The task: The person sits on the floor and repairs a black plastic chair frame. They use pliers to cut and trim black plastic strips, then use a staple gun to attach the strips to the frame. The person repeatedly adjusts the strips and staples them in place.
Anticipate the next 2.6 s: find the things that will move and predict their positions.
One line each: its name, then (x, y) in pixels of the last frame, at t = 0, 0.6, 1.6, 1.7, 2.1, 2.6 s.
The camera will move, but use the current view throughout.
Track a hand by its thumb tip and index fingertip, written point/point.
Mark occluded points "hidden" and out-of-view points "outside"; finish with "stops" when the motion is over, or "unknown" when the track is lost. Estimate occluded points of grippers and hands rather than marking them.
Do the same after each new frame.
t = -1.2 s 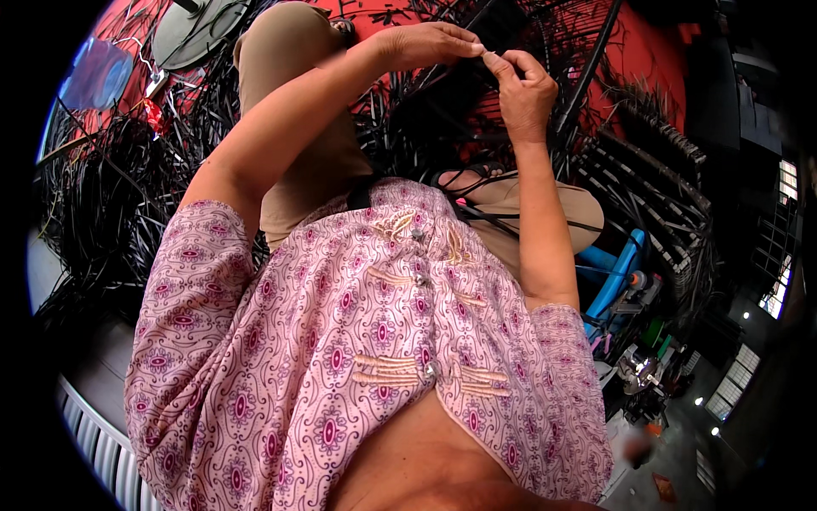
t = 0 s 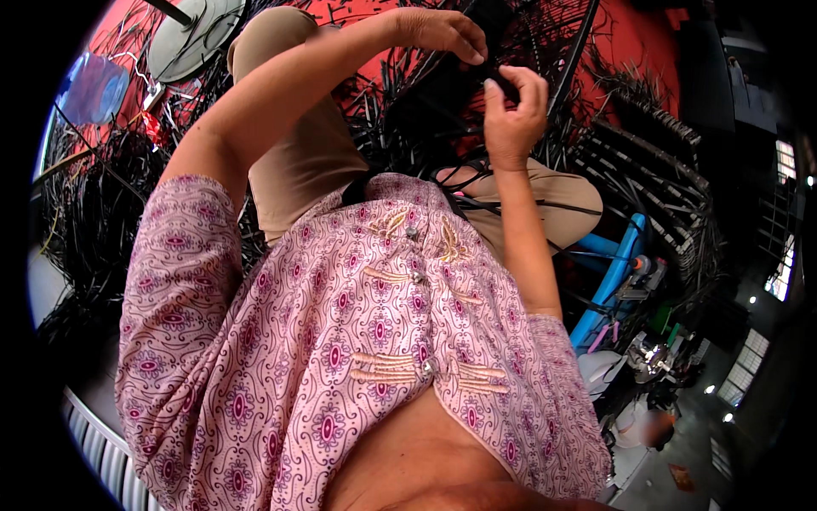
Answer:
right hand: (495, 81)/(507, 72) (472, 78)/(481, 74) (471, 61)/(500, 49) (471, 60)/(500, 50) (471, 77)/(494, 79) (475, 92)/(493, 90)

